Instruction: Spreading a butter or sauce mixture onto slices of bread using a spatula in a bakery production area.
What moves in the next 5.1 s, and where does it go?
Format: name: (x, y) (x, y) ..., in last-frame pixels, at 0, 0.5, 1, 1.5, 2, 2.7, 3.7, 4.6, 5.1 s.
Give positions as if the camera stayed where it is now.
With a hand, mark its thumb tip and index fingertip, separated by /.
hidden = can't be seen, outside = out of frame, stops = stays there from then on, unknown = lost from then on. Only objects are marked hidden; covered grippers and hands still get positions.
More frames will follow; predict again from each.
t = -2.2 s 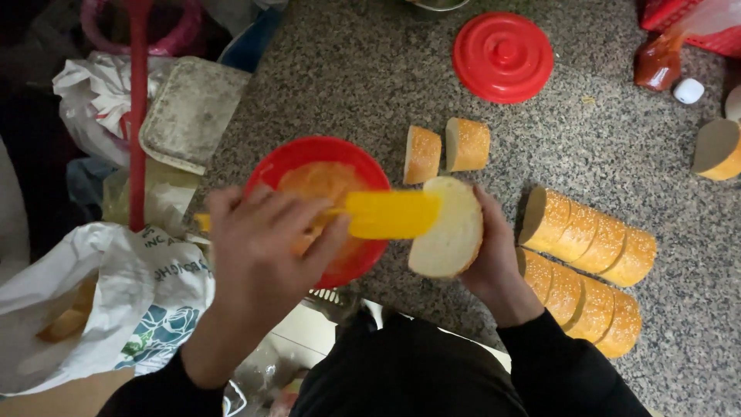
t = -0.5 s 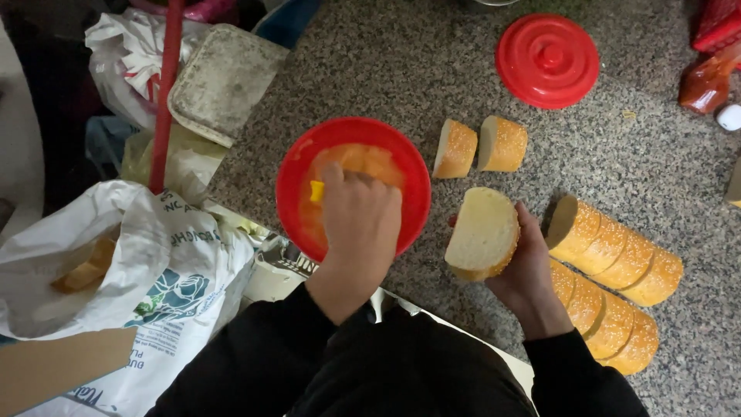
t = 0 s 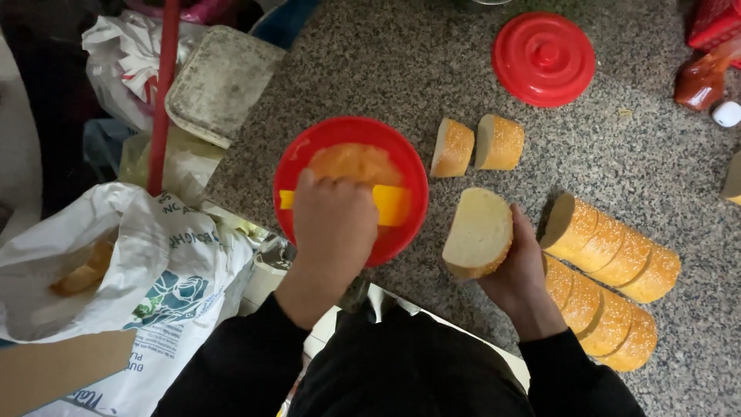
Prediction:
yellow plastic spatula: (381, 205) (433, 200) (466, 248) (498, 197) (486, 234) (476, 219) (504, 229) (464, 229) (444, 229)
sesame bread slice: (478, 233) (469, 214) (469, 234) (483, 263) (495, 265) (557, 266) (687, 288) stops
sesame bread slice: (734, 180) (734, 180) (734, 180) (734, 180) (734, 180) (734, 180) (734, 180) outside (723, 146)
left hand: (369, 203)/(359, 212) (410, 188)/(406, 182) (459, 242)/(433, 234) (492, 180)/(443, 186) (467, 219)/(460, 217) (464, 215)/(440, 220) (500, 224)/(482, 217) unknown
right hand: (520, 203)/(474, 204) (509, 180)/(474, 178) (492, 191)/(452, 201) (491, 207)/(462, 219) (504, 205)/(481, 215) (600, 229)/(546, 227) (729, 263)/(700, 260) outside (704, 148)/outside

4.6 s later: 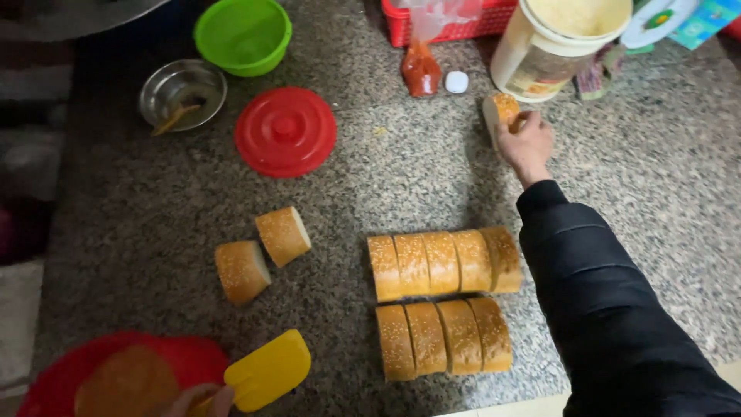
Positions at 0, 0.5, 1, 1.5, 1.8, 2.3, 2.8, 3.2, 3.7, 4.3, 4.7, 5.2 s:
yellow plastic spatula: (251, 390) (242, 395) outside outside outside outside outside outside outside outside outside outside
sesame bread slice: (501, 117) (470, 113) (352, 173) (273, 365) (275, 382) (268, 383) (234, 382) (241, 392) (258, 416) (273, 399) (270, 401) (277, 366)
right hand: (501, 121)/(519, 117) (452, 131)/(497, 95) (365, 181)/(359, 141) (259, 328)/(255, 332) (265, 350)/(257, 351) (254, 351)/(250, 349) (232, 341)/(218, 345) (239, 345)/(209, 363) (238, 362)/(224, 384) (256, 347)/(235, 359) (251, 350)/(231, 362) (269, 330)/(258, 335)

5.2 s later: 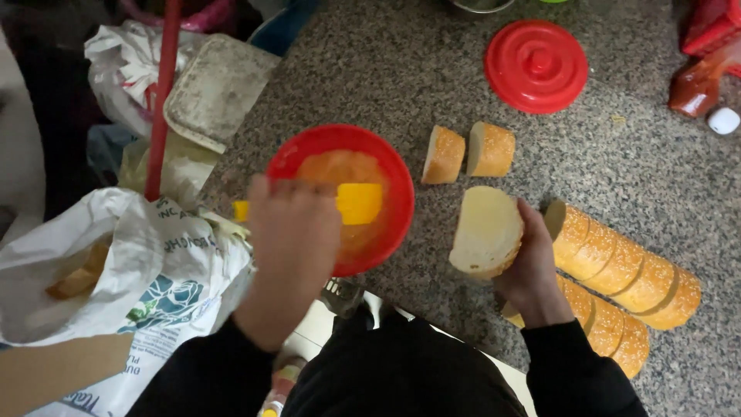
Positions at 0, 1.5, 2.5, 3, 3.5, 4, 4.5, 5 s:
yellow plastic spatula: (350, 204) (419, 215) (471, 228) (379, 218) (362, 216) (347, 207) (295, 192) (364, 211)
sesame bread slice: (486, 232) (465, 203) (473, 275) (493, 236) (461, 232) (451, 224) (462, 229) (466, 233)
left hand: (334, 200)/(320, 208) (397, 224)/(391, 213) (460, 212)/(438, 207) (369, 214)/(352, 215) (347, 215)/(333, 217) (332, 200)/(309, 203) (351, 201)/(348, 210) (350, 210)/(337, 218)
right hand: (520, 199)/(479, 200) (499, 176)/(462, 174) (469, 208)/(452, 217) (522, 193)/(479, 203) (456, 248)/(488, 220) (430, 234)/(472, 192) (498, 212)/(481, 194) (501, 201)/(456, 200)

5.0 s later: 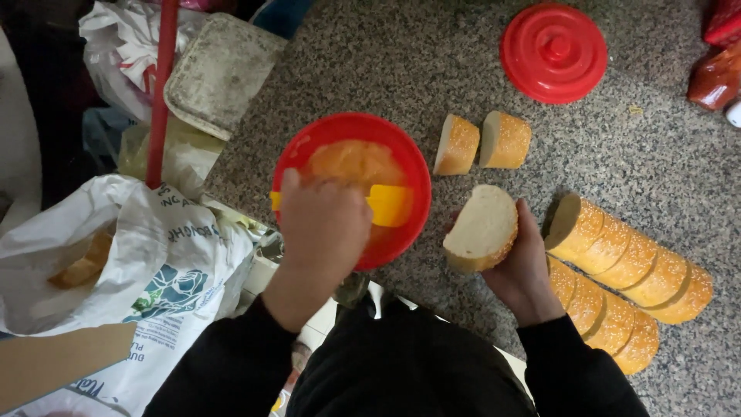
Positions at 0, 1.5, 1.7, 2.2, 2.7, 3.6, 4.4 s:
yellow plastic spatula: (379, 205) (411, 185) (428, 210) (372, 196) (389, 188) (444, 210) (497, 245)
sesame bread slice: (482, 228) (495, 230) (500, 237) (490, 230) (486, 231) (483, 204) (489, 282)
left hand: (364, 204)/(350, 212) (393, 182)/(372, 202) (407, 199)/(393, 197) (355, 195)/(347, 202) (360, 208)/(361, 214) (416, 221)/(408, 209) (467, 209)/(468, 205)
right hand: (521, 196)/(472, 194) (535, 189)/(492, 178) (537, 189)/(496, 179) (528, 191)/(480, 186) (525, 194)/(478, 193) (518, 175)/(475, 166) (483, 209)/(455, 222)

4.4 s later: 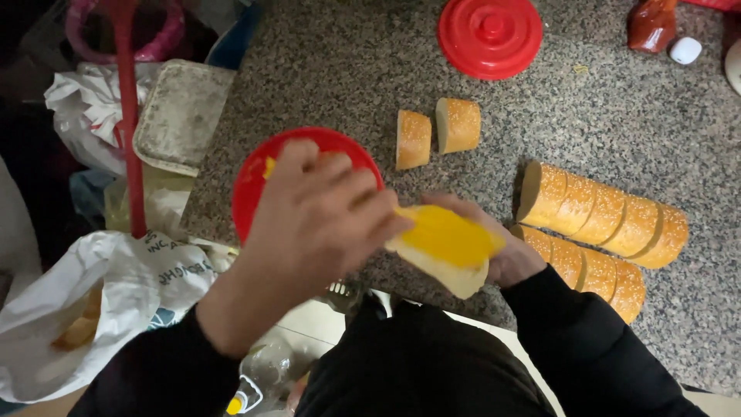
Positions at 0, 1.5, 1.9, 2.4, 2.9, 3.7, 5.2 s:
yellow plastic spatula: (423, 227) (392, 207) (441, 211) (422, 222) (351, 197) (296, 209) (323, 177)
sesame bread slice: (452, 263) outside (664, 314) (659, 306) stops
sesame bread slice: (412, 139) (412, 139) (412, 139) (412, 139) (412, 139) (436, 146) (441, 196)
left hand: (389, 198)/(388, 195) (376, 209)/(351, 208) (426, 206)/(400, 216) (409, 221)/(388, 225) (327, 213)/(313, 209) (279, 215)/(262, 218) (299, 183)/(286, 188)
right hand: (432, 195)/(412, 213) outside (695, 292)/(668, 282) (694, 287)/(675, 275) (531, 162)/(529, 162) (438, 141)/(448, 126) (466, 158)/(427, 160)

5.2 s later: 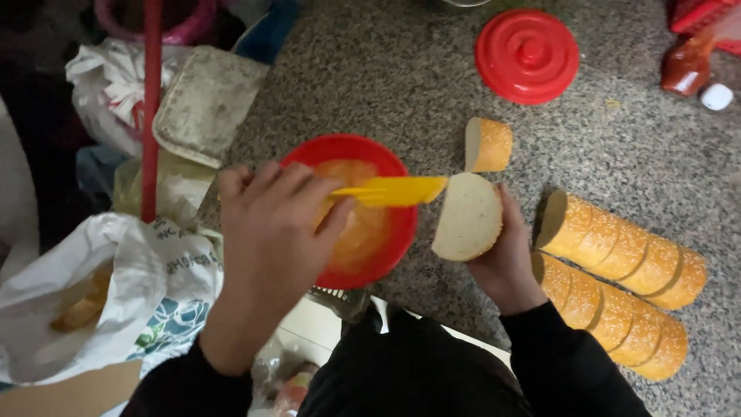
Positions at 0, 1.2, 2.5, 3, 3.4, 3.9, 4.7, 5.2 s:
yellow plastic spatula: (370, 192) (382, 192) (357, 212) (425, 217) (425, 236) (471, 240) (382, 197) (357, 209)
sesame bread slice: (468, 217) (494, 238) (476, 218) (465, 206) (471, 218) (477, 277) (472, 239) (461, 221)
left hand: (346, 196)/(333, 200) (368, 194)/(344, 196) (339, 226)/(331, 237) (400, 222)/(389, 212) (402, 232)/(380, 230) (456, 219)/(432, 215) (366, 199)/(350, 200) (338, 210)/(321, 221)
right hand: (505, 185)/(460, 181) (523, 190)/(475, 205) (509, 194)/(461, 201) (500, 179)/(468, 173) (494, 187)/(457, 182) (482, 206)/(446, 214) (500, 202)/(466, 208) (463, 244)/(489, 227)

